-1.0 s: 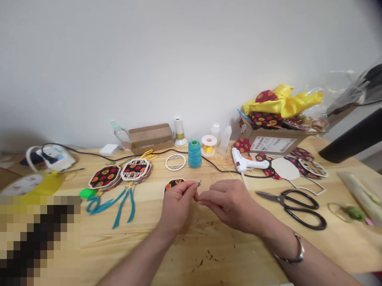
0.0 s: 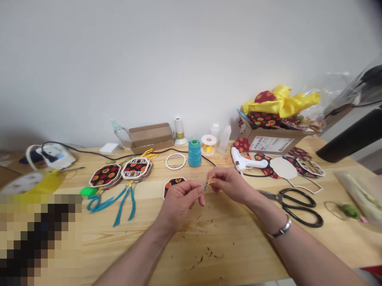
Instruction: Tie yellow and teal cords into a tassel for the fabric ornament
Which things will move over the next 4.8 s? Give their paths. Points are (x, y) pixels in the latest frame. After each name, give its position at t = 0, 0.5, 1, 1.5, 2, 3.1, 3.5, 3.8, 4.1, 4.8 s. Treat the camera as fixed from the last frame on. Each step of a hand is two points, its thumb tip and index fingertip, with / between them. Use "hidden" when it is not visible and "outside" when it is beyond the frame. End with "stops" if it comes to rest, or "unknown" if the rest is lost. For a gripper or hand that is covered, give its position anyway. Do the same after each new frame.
teal tassel with yellow cord loop: (206, 186) (199, 180) (197, 180) (202, 188) (203, 182) (213, 194) (198, 181) (198, 181) (197, 181) (190, 173)
left hand: (204, 187)/(205, 194) (198, 181)/(199, 185) (197, 182)/(198, 187) (203, 188)/(207, 193) (199, 185)/(201, 187) (209, 197)/(213, 200) (197, 183)/(198, 184) (197, 182)/(197, 183) (197, 182)/(197, 183) (189, 175)/(189, 180)
right hand: (208, 181)/(209, 187) (205, 188)/(205, 193) (204, 192)/(204, 199) (211, 189)/(209, 194) (206, 185)/(207, 192) (213, 183)/(210, 188) (204, 190)/(204, 198) (204, 192)/(213, 205) (203, 194)/(205, 203) (226, 189)/(218, 187)

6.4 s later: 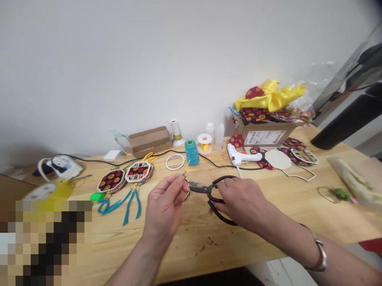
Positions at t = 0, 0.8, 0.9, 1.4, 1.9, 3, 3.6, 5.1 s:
teal tassel with yellow cord loop: (184, 174) (196, 168) (192, 167) (193, 174) (195, 174) (199, 178) stops
large black scissors: (218, 195) (275, 191) stops
left hand: (184, 177)/(185, 181) (195, 171)/(196, 177) (191, 170)/(193, 177) (192, 173)/(193, 178) (193, 175)/(194, 178) (198, 180)/(199, 183) (195, 177)/(197, 177) (197, 180)/(195, 184)
right hand: (214, 200)/(221, 195) (208, 187)/(201, 171) (192, 195)/(186, 183) (203, 180)/(203, 188) (195, 199)/(195, 202) (200, 180)/(203, 185) (199, 180)/(201, 183) (204, 183)/(198, 188)

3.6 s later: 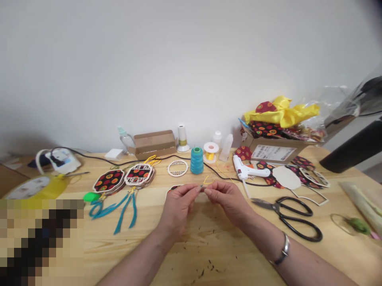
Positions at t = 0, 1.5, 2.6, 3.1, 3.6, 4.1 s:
left hand: (201, 187)/(203, 187) (203, 190)/(201, 195) (199, 188)/(199, 190) (202, 190)/(199, 195) (202, 190)/(202, 192) (204, 192)/(204, 193)
right hand: (205, 191)/(206, 195) (210, 195)/(204, 200) (218, 181)/(214, 181) (211, 195)/(204, 200) stops

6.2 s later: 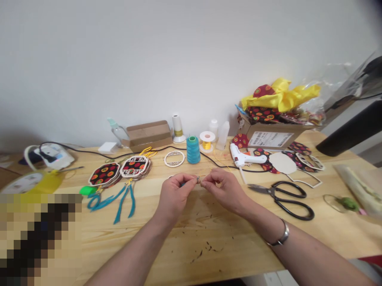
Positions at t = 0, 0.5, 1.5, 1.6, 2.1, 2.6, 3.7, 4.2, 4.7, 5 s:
right hand: (204, 182)/(205, 189) (205, 182)/(206, 189) (203, 180)/(204, 186) (203, 180)/(204, 186) (203, 180)/(204, 184) (204, 180)/(199, 175) (205, 183)/(198, 182) stops

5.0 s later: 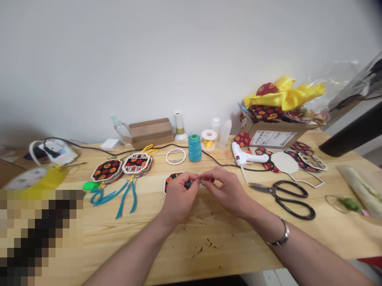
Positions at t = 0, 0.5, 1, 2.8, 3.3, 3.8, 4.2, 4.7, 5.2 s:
teal tassel with yellow cord loop: (198, 180) (198, 181) (197, 182) (196, 171) (198, 173) stops
left hand: (199, 179)/(203, 180) (200, 180)/(204, 180) (200, 180)/(204, 181) (195, 172)/(197, 174) (197, 175)/(197, 174) stops
right hand: (205, 181)/(199, 180) (205, 180)/(200, 182) (205, 180)/(202, 183) (202, 180)/(207, 190) (199, 183)/(199, 190) (202, 183)/(199, 194) (206, 180)/(201, 190) (206, 178)/(202, 187) (205, 183)/(202, 192)

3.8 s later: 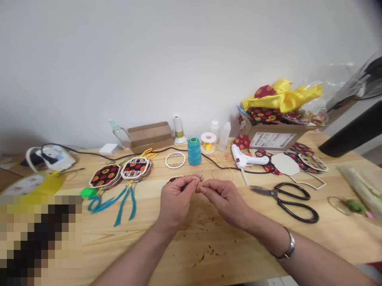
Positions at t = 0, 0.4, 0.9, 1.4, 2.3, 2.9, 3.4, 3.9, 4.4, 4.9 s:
teal tassel with yellow cord loop: (200, 179) (201, 179) (201, 180) (199, 178) (205, 180) (203, 181) (197, 177) (207, 188) (204, 182) (202, 179)
left hand: (199, 180)/(200, 179) (200, 181)/(202, 180) (199, 183)/(203, 180) (197, 181)/(200, 179) (203, 184)/(206, 188) (201, 182)/(203, 188) (197, 177)/(198, 183) (209, 192)/(209, 200) (203, 181)/(202, 189) (201, 179)/(202, 180)
right hand: (202, 188)/(199, 199) (206, 184)/(202, 194) (206, 183)/(202, 191) (205, 187)/(202, 196) (210, 174)/(208, 182) (210, 178)/(210, 183) (202, 198)/(201, 202) (210, 187)/(207, 192) (205, 185)/(206, 189) (205, 185)/(208, 190)

